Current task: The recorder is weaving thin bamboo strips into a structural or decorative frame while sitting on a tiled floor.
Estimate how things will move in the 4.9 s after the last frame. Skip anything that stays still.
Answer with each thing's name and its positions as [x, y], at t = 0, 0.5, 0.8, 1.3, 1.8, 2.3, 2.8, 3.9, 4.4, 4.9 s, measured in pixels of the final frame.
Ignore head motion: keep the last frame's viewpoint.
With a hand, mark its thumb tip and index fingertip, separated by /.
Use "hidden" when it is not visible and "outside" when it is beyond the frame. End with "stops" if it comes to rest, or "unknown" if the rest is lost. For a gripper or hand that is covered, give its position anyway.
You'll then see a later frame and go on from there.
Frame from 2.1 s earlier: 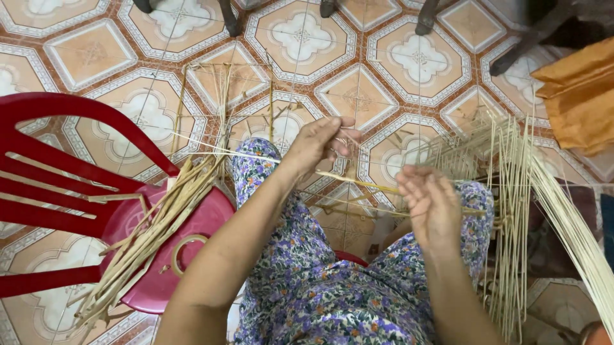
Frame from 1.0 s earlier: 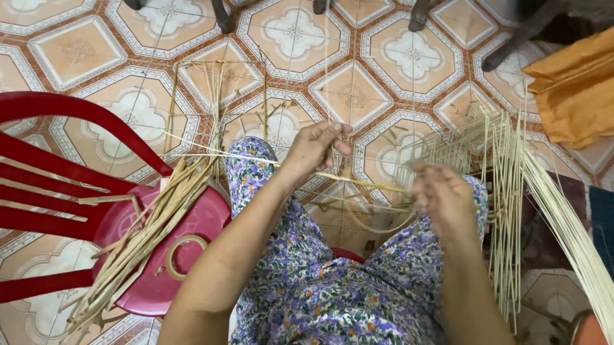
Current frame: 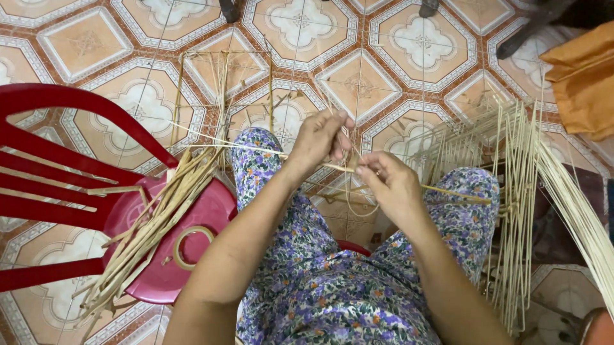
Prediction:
thin pale bamboo strip: [349, 182] [341, 144] [334, 172] [323, 186] hidden hidden hidden hidden hidden hidden
short flat fiber strip: [352, 161] [353, 160] [351, 153] [379, 145] [374, 133] [396, 134] [366, 197] [381, 187] [371, 201] [373, 202]
left hand: [342, 113]/[350, 127] [331, 106]/[341, 120] [365, 147]/[343, 149] [364, 167]/[357, 157] [366, 164]/[362, 159] [350, 170]/[351, 160] [347, 174]/[349, 169] [362, 167]/[357, 165] [360, 163]/[368, 162] [378, 176]/[373, 174]
right hand: [360, 171]/[361, 164] [411, 181]/[407, 180] [555, 176]/[559, 176] [470, 148]/[476, 143] [365, 168]/[364, 162] [362, 166]/[365, 164] [382, 181]/[381, 175] [367, 194]/[371, 176] [370, 201]/[363, 204] [373, 208]/[363, 208]

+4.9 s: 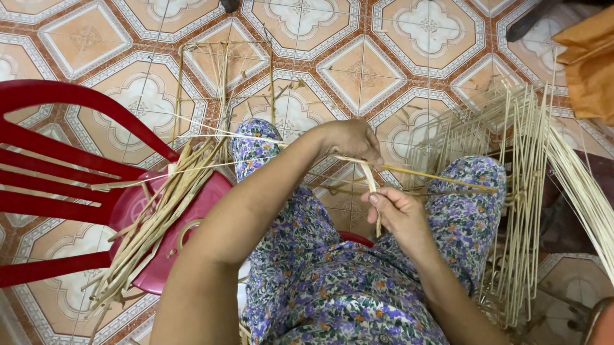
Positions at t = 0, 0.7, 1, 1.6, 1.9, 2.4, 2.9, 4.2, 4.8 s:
rectangular bamboo frame: [378, 166] [376, 167] [378, 166] [377, 165] [377, 166] [378, 166] [375, 168] [379, 173] [388, 174]
short flat fiber strip: [373, 192] [380, 148] [374, 178] [369, 171] [387, 187] [383, 154] [381, 161] [370, 163] [389, 151]
left hand: [379, 165]/[374, 163] [368, 161]/[363, 152] [374, 157]/[365, 150] [370, 157]/[369, 156] [366, 151]/[366, 117] [370, 160]/[375, 161] [381, 161]/[373, 158] [378, 166]/[374, 171] [385, 167]/[378, 174]
right hand: [373, 198]/[364, 198] [409, 145]/[388, 141] [387, 185]/[383, 170] [366, 178]/[364, 163] [386, 180]/[381, 179] [414, 158]/[390, 154] [431, 171]/[424, 162] outside outside

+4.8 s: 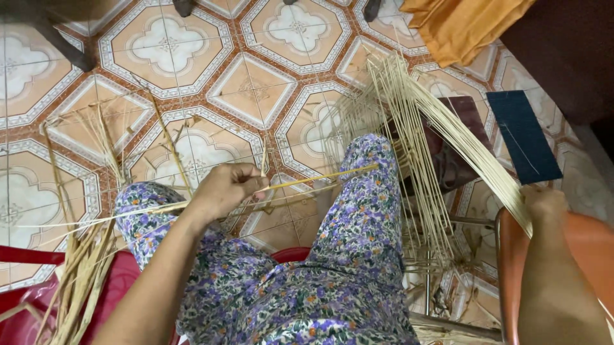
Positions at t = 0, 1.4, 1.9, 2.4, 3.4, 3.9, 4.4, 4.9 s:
rectangular bamboo frame: [272, 187] [258, 193] [256, 192] [261, 192] [266, 193] [262, 189] [264, 194] [252, 192]
short flat fiber strip: [264, 165] [254, 170] [248, 172] [257, 167] [251, 175] [252, 167] [250, 174] [238, 172]
thin pale bamboo strip: hidden hidden hidden [414, 26] [278, 223] [265, 163] [246, 146] [240, 157]
left hand: [265, 182]/[264, 190] [260, 181]/[263, 176] [255, 180]/[259, 175] [261, 179]/[267, 176] [254, 172]/[268, 173] [255, 160]/[268, 163] [254, 168]/[266, 175] [243, 164]/[247, 176]

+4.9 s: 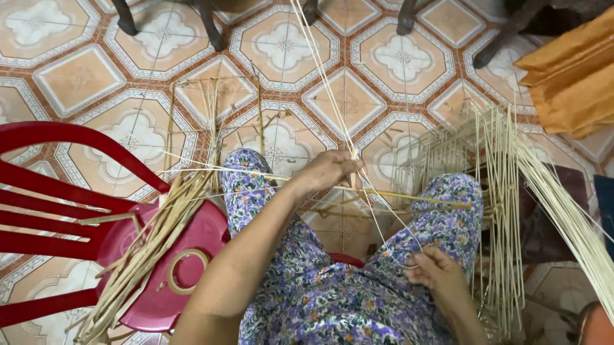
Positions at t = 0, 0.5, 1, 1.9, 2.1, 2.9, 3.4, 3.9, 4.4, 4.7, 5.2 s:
rectangular bamboo frame: [359, 190] [361, 191] [365, 188] [367, 189] [369, 191] [365, 190] [367, 195] [370, 193] stops
short flat fiber strip: [353, 169] [354, 169] [356, 178] [370, 180] [373, 176] [361, 188] [364, 207] [380, 190] [371, 188] [368, 203] [368, 203]
thin pale bamboo strip: [353, 158] [371, 199] [372, 198] [288, 173] [278, 163] [277, 173] [276, 177] [280, 177] stops
left hand: [361, 163]/[359, 176] [365, 172]/[365, 170] [367, 185]/[364, 180] [369, 178]/[378, 183] [373, 181]/[380, 175] [356, 192]/[359, 185] [358, 196]/[357, 197] [358, 197]/[363, 186] [361, 193]/[359, 187] [362, 200]/[361, 187] [360, 196]/[375, 183]
right hand: [419, 258]/[415, 259] [519, 251]/[522, 251] unknown

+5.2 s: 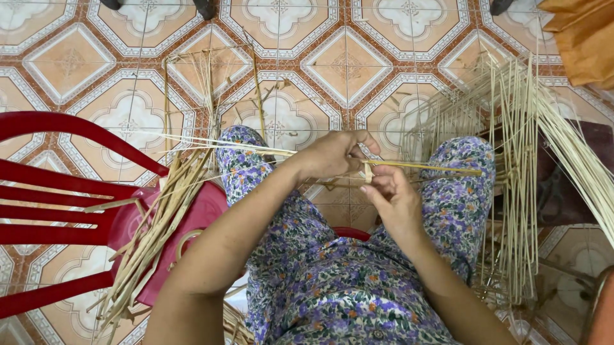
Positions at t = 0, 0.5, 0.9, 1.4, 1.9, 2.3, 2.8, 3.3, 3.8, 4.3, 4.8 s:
rectangular bamboo frame: [371, 162] [369, 162] [369, 163] [368, 161] [371, 154] [364, 155] [368, 157] [356, 157] [360, 162] [366, 163] [371, 167]
short flat fiber strip: [368, 172] [378, 166] [377, 163] [374, 156] [380, 152] [374, 151] [377, 152] [370, 157] [365, 160] [376, 158] [372, 172]
thin pale bamboo strip: [273, 150] [270, 150] [270, 150] [272, 150] [261, 142] [262, 141] [273, 143] [271, 148] [273, 152] [268, 152] [273, 155]
long flat fiber strip: hidden hidden hidden hidden hidden [152, 203] [81, 212] [313, 182] [362, 188] [401, 166] [448, 176]
left hand: [358, 166]/[374, 151] [359, 169]/[369, 158] [358, 169]/[370, 158] [376, 156]/[369, 157] [342, 156]/[336, 138] [152, 192]/[145, 189] [77, 220]/[86, 223] [300, 187]/[306, 188] [360, 191]/[359, 184] [366, 171]/[368, 161] [363, 170]/[366, 164]
right hand: [366, 187]/[373, 172] [388, 168]/[387, 163] [388, 164]/[388, 161] [384, 148]/[382, 145] [389, 142]/[388, 140] [384, 143]/[383, 138] [387, 144]/[385, 141] [381, 150]/[374, 145] [372, 158]/[370, 151] [470, 140]/[457, 135] [478, 190]/[474, 177]

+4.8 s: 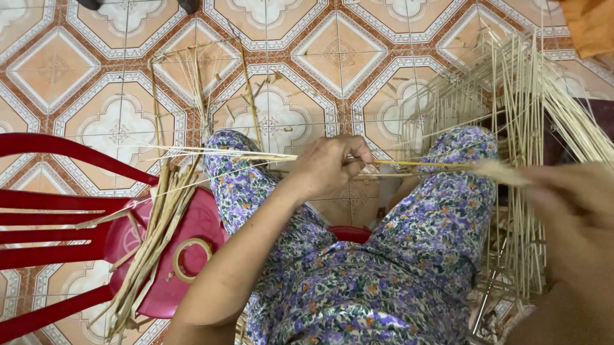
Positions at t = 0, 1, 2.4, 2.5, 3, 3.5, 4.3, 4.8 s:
short flat fiber strip: [369, 168] [373, 159] [371, 153] hidden hidden hidden hidden hidden
long flat fiber strip: [451, 169] [446, 180] [455, 171] [451, 165] [456, 151] [457, 159] [427, 162] [453, 65]
left hand: [360, 165]/[363, 159] [360, 161]/[366, 148] [362, 156]/[359, 153] [361, 157]/[361, 156] [365, 151]/[363, 158] [369, 156]/[355, 157] [359, 172]/[364, 156] [372, 152]/[363, 155]
right hand: [484, 184]/[479, 169] [397, 169]/[397, 160] [390, 165]/[390, 155] [390, 152]/[389, 144] [385, 186]/[379, 180] [366, 169]/[371, 147] [382, 193]/[377, 189] [612, 115]/[552, 120]

